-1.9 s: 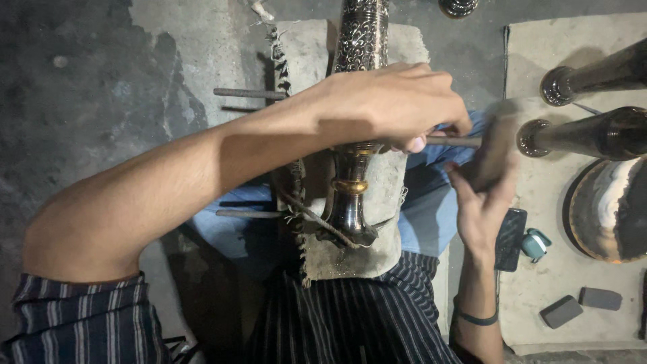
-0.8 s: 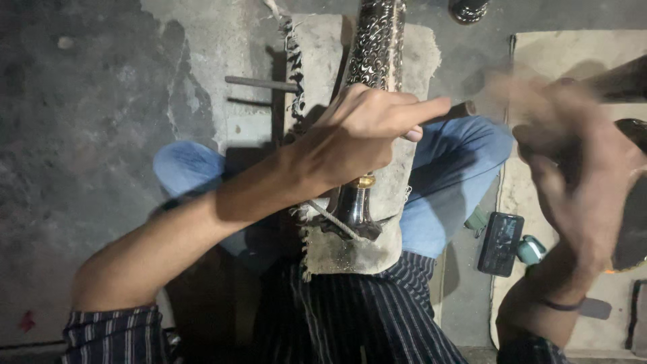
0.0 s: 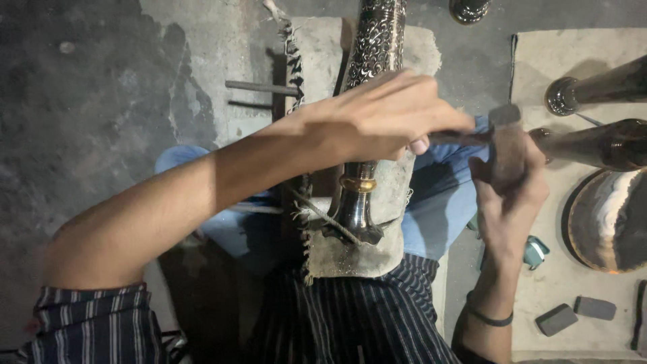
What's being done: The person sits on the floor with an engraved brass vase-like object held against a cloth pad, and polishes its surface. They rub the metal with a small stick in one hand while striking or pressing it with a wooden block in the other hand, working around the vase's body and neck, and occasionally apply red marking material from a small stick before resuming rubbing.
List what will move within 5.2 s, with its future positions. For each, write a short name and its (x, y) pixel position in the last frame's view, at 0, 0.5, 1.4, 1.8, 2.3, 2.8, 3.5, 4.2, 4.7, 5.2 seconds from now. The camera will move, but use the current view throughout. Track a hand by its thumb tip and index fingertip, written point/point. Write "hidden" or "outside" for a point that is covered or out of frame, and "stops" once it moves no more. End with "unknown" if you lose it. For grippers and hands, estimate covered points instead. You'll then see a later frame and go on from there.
metal chisel rod: (450, 138) (451, 137) (456, 130) (445, 119) (433, 118) (452, 140) (443, 65) (467, 143) (459, 132) (441, 116)
wooden block mallet: (506, 147) (497, 159) (518, 128) (505, 101) (579, 99) (586, 139) (525, 171) (579, 157) (560, 122) (580, 84)
left hand: (420, 140)/(473, 120) (419, 140)/(459, 129) (423, 131)/(476, 108) (410, 110)/(450, 99) (402, 114)/(431, 109) (418, 133)/(474, 119) (425, 100)/(457, 37) (435, 147)/(481, 130) (415, 132)/(469, 109) (412, 128)/(437, 110)
right hand: (481, 167)/(535, 141) (446, 177)/(494, 157) (497, 154)/(568, 122) (510, 134)/(590, 67) (533, 139)/(586, 75) (505, 159)/(593, 127) (466, 165)/(499, 148) (501, 157)/(546, 141) (514, 152)/(580, 91) (533, 142)/(571, 63)

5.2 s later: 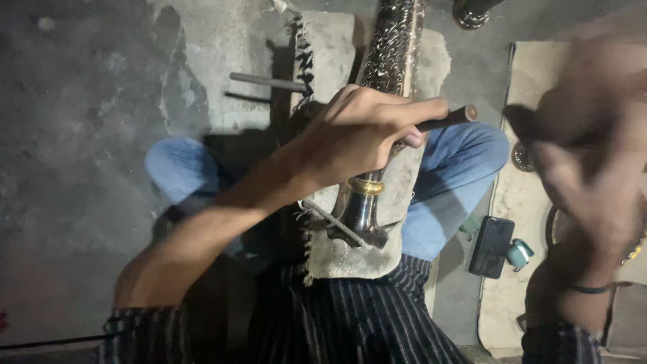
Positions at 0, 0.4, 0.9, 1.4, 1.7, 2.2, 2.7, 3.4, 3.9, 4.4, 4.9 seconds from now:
metal chisel rod: (443, 120) (437, 124) (456, 146) (457, 165) (470, 147) (470, 154) (457, 129) (412, 123) (452, 135) (455, 157) (438, 101)
wooden block mallet: (576, 96) (513, 104) (532, 136) (574, 183) (556, 167) (541, 171) (552, 130) (458, 93) (606, 114) (524, 174) (489, 163)
left hand: (413, 130)/(439, 114) (405, 128)/(431, 117) (419, 137)/(470, 128) (431, 153)/(489, 149) (435, 145)/(490, 131) (435, 154)/(489, 141) (414, 128)/(469, 114) (393, 134)/(409, 114) (414, 139)/(436, 133) (427, 145)/(472, 136) (414, 123)/(448, 88)
right hand: (527, 149)/(571, 75) (514, 155)/(529, 68) (523, 177)/(590, 135) (487, 196)/(556, 168) (487, 188)/(575, 159) (505, 188)/(591, 131) (528, 162)/(566, 94) (522, 133)/(515, 51) (529, 151)/(576, 76) (504, 183)/(561, 145) (448, 172)/(506, 146)

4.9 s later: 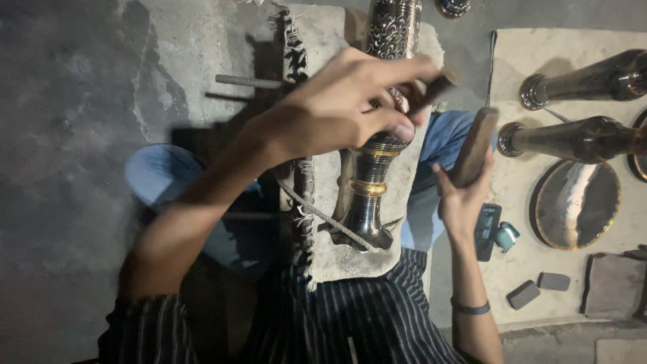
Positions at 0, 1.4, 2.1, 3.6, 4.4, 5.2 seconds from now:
metal chisel rod: (430, 94) (403, 121) (407, 132) (451, 155) (401, 112) (393, 128)
wooden block mallet: (473, 150) (471, 90) (464, 102) (583, 159) (503, 45) (446, 93)
left hand: (406, 117)/(439, 80) (392, 129)/(412, 101) (386, 134)/(412, 115) (414, 142)/(456, 138) (396, 142)/(400, 95) (392, 132)/(399, 119)
right hand: (434, 161)/(489, 133) (517, 111)/(511, 47) (507, 121)/(501, 81) (557, 158)/(576, 132) (505, 109)/(475, 40) (502, 129)/(478, 46)

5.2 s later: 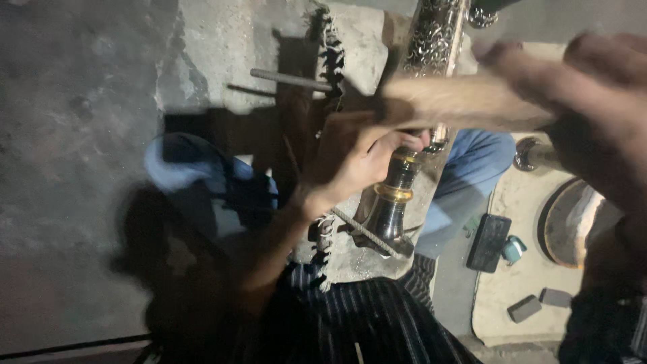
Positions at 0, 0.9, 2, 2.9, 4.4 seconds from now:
metal chisel rod: (414, 133) (452, 120) (414, 121) hidden (440, 83)
wooden block mallet: (470, 103) (611, 129) (502, 68) (363, 107) (498, 54)
left hand: (412, 138)/(422, 125) (427, 133)/(451, 105) (411, 139)/(422, 118) (367, 137)/(367, 130) (427, 112)/(440, 76)
right hand: (524, 144)/(507, 59) (550, 167)/(608, 119) (512, 118)/(498, 48) (465, 88)/(400, 38) (524, 91)/(555, 39)

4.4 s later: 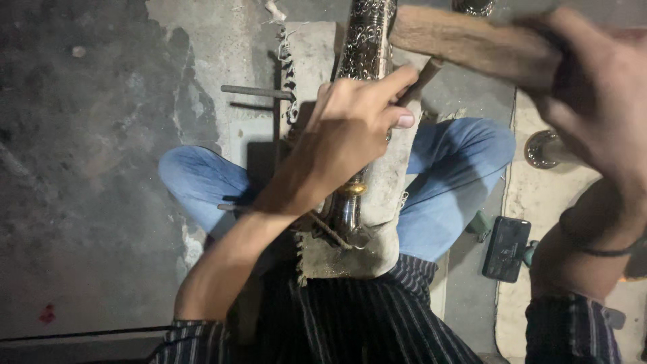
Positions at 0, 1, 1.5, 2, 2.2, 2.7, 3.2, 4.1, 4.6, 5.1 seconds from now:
metal chisel rod: (419, 83) (430, 94) (412, 106) (397, 96) (402, 99) (441, 87) (444, 97) (386, 91) (409, 95) (443, 95)
wooden block mallet: (480, 48) (581, 59) (524, 61) (580, 33) (484, 56) (563, 44) (516, 66) (567, 16) (464, 45) (572, 41)
left hand: (409, 112)/(417, 76) (408, 116)/(428, 79) (397, 125)/(407, 102) (391, 113)/(392, 92) (394, 115)/(399, 91) (421, 109)/(439, 70) (419, 114)/(443, 80) (387, 111)/(383, 101) (402, 115)/(404, 104) (426, 116)/(443, 85)
right hand: (516, 81)/(536, 24) (531, 112)/(568, 73) (545, 121)/(546, 40) (553, 106)/(553, 21) (553, 99)/(538, 14) (524, 97)/(564, 51) (520, 103)/(561, 50) (548, 89)/(568, 7) (535, 86)/(504, 1) (565, 90)/(606, 26)

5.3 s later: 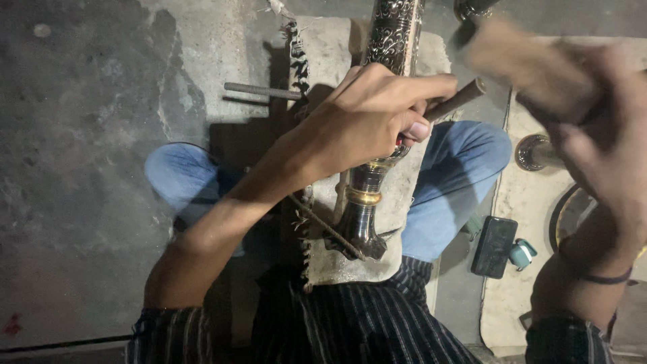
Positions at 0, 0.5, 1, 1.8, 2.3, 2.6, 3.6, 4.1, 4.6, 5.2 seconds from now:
metal chisel rod: (452, 102) (416, 101) (387, 98) (439, 96) (426, 96) (401, 107) (400, 103) (435, 100) (429, 105) (389, 125)
wooden block mallet: (531, 73) (572, 27) (510, 25) (581, 28) (559, 11) (470, 36) (435, 49) (565, 9) (493, 38) (439, 72)
left hand: (427, 119)/(450, 86) (395, 118)/(408, 97) (382, 112)/(382, 106) (417, 117)/(432, 87) (404, 116)/(420, 94) (385, 122)/(393, 103) (395, 116)/(397, 101) (411, 119)/(429, 92) (405, 121)/(417, 103) (385, 137)/(389, 129)
right hand: (548, 119)/(578, 52) (562, 101)/(567, 15) (557, 86)/(565, 1) (545, 90)/outside (547, 78)/outside (538, 78)/outside (507, 65)/(483, 7) (538, 89)/(535, 16) (535, 85)/(525, 17) (526, 65)/(494, 18)

